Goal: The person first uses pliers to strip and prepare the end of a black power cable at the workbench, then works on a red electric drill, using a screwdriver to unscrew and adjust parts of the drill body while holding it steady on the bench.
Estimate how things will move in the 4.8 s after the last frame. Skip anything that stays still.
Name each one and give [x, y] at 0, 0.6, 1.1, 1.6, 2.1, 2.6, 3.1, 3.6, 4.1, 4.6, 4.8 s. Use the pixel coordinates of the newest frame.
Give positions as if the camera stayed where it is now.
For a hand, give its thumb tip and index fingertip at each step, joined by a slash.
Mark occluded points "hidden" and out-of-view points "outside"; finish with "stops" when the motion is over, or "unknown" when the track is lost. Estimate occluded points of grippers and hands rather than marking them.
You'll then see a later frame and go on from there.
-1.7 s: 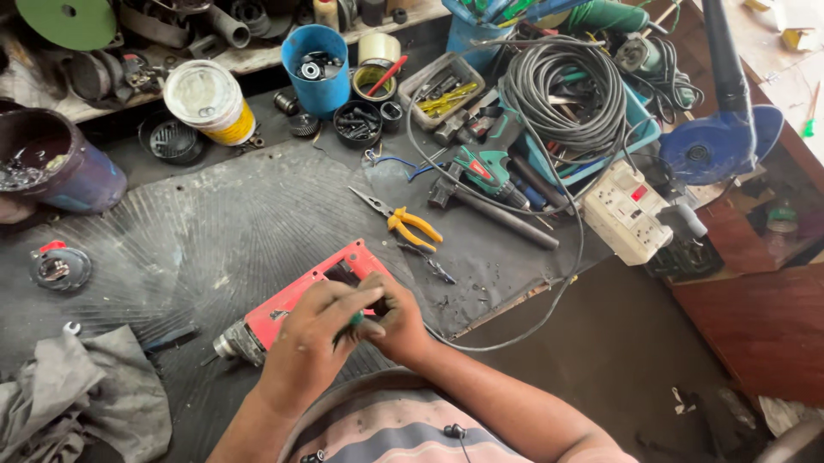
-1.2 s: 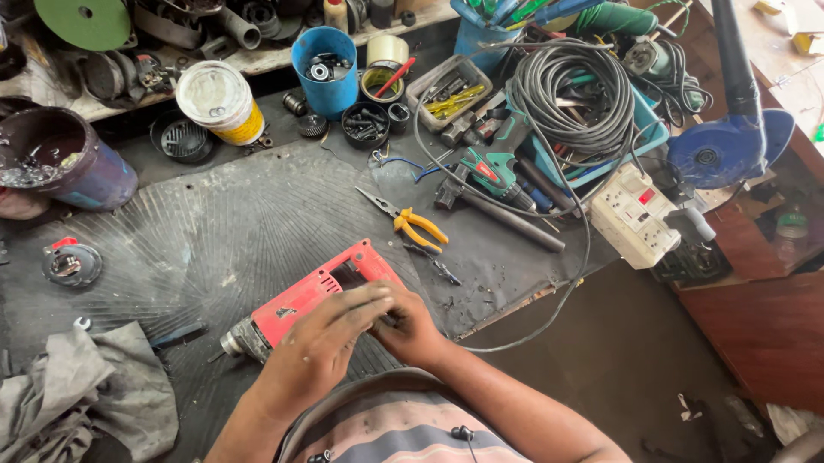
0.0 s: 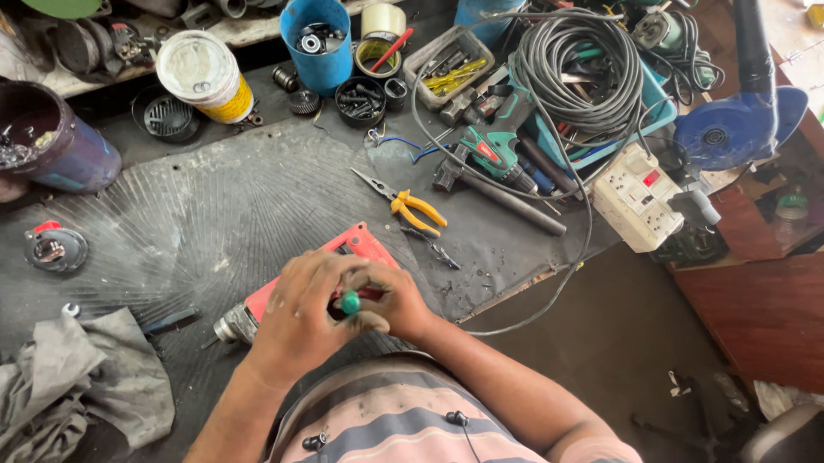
green-handled screwdriver: [349, 304] [377, 289] [469, 264] [422, 266] [418, 270] [417, 270] [415, 270] [413, 270] [411, 272] [409, 274] [420, 268]
left hand: [373, 318]/[359, 263] [317, 276]/[318, 238] [363, 295]/[375, 267] [379, 287]/[380, 242] [377, 289]/[376, 257] [375, 287]/[375, 259] [374, 287]/[374, 260] [373, 287]/[374, 265] [406, 293]/[433, 262] [439, 287]/[405, 255] [426, 300]/[445, 264]
right hand: [353, 308]/[349, 289] [369, 301]/[370, 268] [497, 268]/[462, 261] [442, 256]/[415, 263] [429, 264]/[426, 263] [432, 269]/[425, 268] [430, 259]/[429, 245] [432, 260]/[432, 249] [420, 267]/[414, 255] [402, 285]/[408, 266] [408, 283]/[404, 268]

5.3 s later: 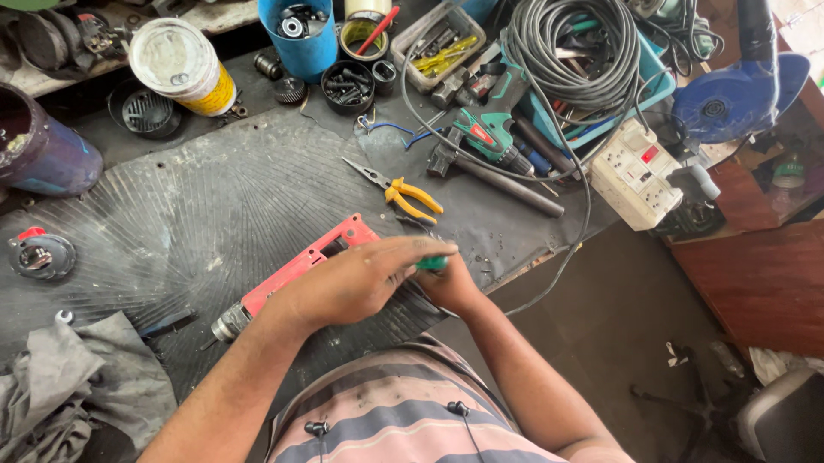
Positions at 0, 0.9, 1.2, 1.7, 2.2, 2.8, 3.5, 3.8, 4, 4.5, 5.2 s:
green-handled screwdriver: [427, 264] [419, 261] [410, 252] [415, 251] [412, 258] [397, 242] [422, 244] [426, 280] [426, 259] [311, 201] [372, 209]
left hand: [413, 278]/[448, 251] [407, 274]/[439, 244] [421, 274]/[434, 225] [412, 267]/[429, 231] [425, 276]/[427, 220] [408, 257]/[408, 193] [391, 248]/[401, 184] [411, 263]/[426, 226] [416, 278]/[421, 240] [331, 205]/[324, 191] [368, 220]/[367, 200]
right hand: [405, 270]/[400, 256] [406, 265]/[405, 250] [403, 265]/[406, 254] [404, 265]/[403, 257] [399, 271]/[400, 259] [406, 256]/[401, 248] [406, 260]/[400, 245] [399, 264]/[403, 244] [410, 249]/[421, 240] [388, 271]/[408, 253] [407, 224]/[406, 202]

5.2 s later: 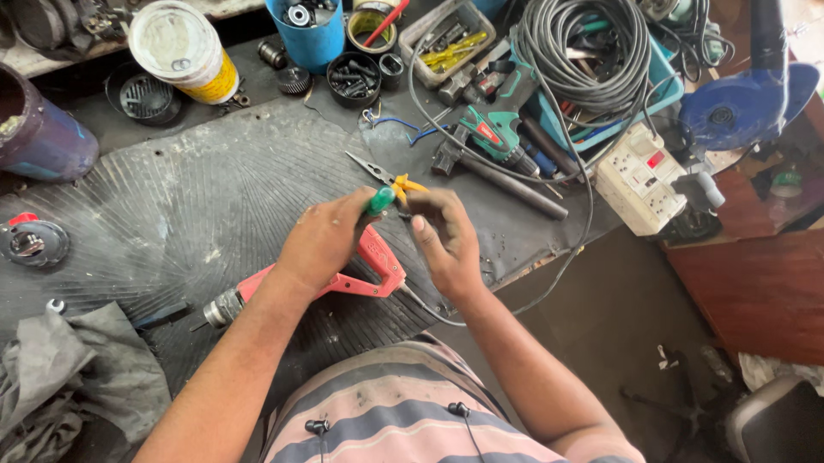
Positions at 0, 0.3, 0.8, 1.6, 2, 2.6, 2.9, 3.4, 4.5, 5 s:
green-handled screwdriver: [376, 206] [360, 206] hidden hidden [386, 205] [378, 212] [374, 218] [378, 219] [361, 191] [359, 200]
left hand: [371, 217]/[371, 197] [360, 237]/[347, 205] [349, 307]/[319, 213] [345, 307]/[326, 216] [348, 308]/[329, 218] [358, 276]/[339, 213] [380, 220]/[384, 214] [382, 222]/[382, 212] [372, 215]/[361, 205] [375, 220]/[359, 199]
right hand: [412, 223]/[411, 200] [362, 188]/[346, 183] [376, 213]/[378, 224] [380, 189]/[383, 182] [412, 190]/[388, 174] [393, 174]/[391, 177] [388, 186]/[362, 187] [391, 180]/[388, 197] [352, 205]/[362, 173] [366, 223]/[369, 203]

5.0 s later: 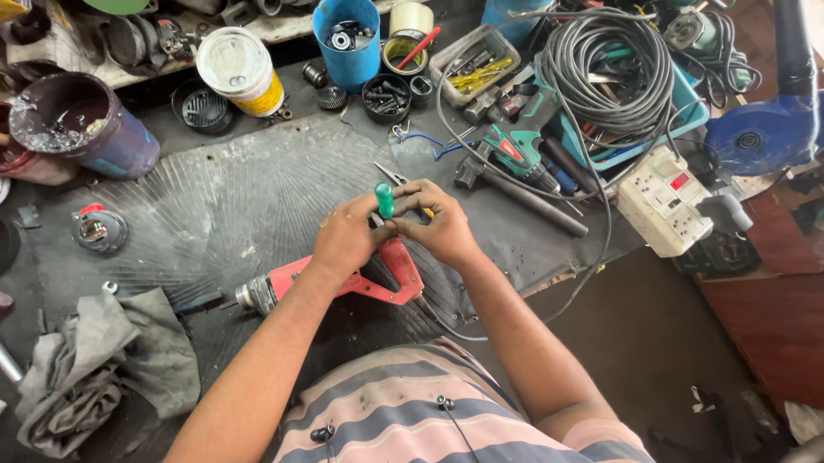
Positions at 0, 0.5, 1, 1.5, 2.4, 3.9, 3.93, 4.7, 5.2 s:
green-handled screwdriver: [385, 206] [390, 206] [403, 196] [317, 205] [341, 234] [347, 244] [348, 246] [321, 222] [331, 222]
left hand: [398, 225]/[384, 205] [391, 226]/[393, 213] [389, 222]/[401, 210] [342, 235]/[323, 216] [343, 252]/[334, 249] [335, 251]/[333, 250] [334, 253]/[332, 252] [334, 247]/[336, 242] [338, 246]/[332, 231]
right hand: [390, 227]/[393, 209] [391, 222]/[389, 211] [393, 216]/[379, 212] [407, 221]/[408, 192] [342, 223]/[317, 214] [310, 228]/[326, 233] [303, 226]/[320, 235] [310, 228]/[297, 198] [331, 236]/[318, 200]

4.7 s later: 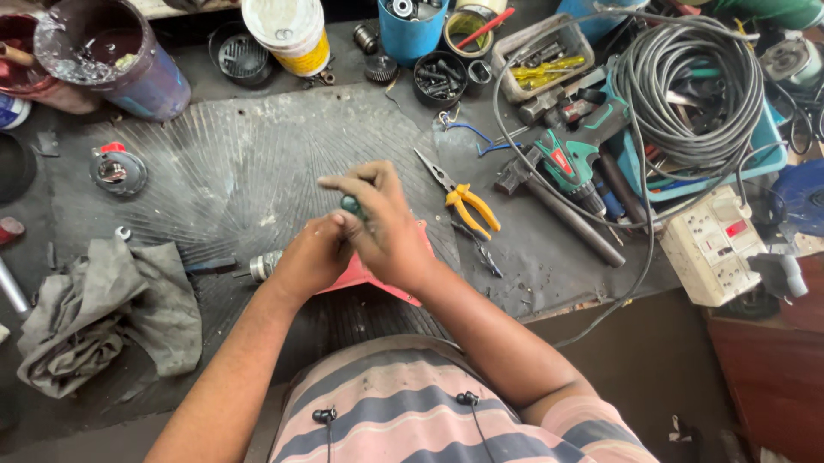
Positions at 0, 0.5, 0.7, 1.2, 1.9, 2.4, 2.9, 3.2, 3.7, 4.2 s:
red electric drill: [348, 266] [350, 266] [350, 265] [348, 267] [348, 268] [348, 271] [348, 283] [345, 293] stops
green-handled screwdriver: [350, 208] [360, 210] [366, 205] [367, 211] [380, 212] [380, 229] [457, 250] [450, 308] [442, 308] [440, 304]
left hand: [358, 232]/[360, 228] [362, 233]/[358, 216] [359, 238]/[361, 215] [364, 235]/[363, 215] [361, 237]/[370, 217] [371, 244]/[364, 213] [388, 292]/[376, 228] [383, 316]/[386, 261] [382, 314]/[372, 307] [378, 311]/[373, 305]
right hand: [339, 217]/[331, 184] [360, 228]/[353, 188] [357, 227]/[354, 200] [365, 231]/[363, 215] [370, 231]/[359, 216] [365, 244]/[378, 220] [464, 257]/[470, 241] [459, 314]/[465, 303] [456, 316]/[463, 304] [445, 316]/[453, 301]

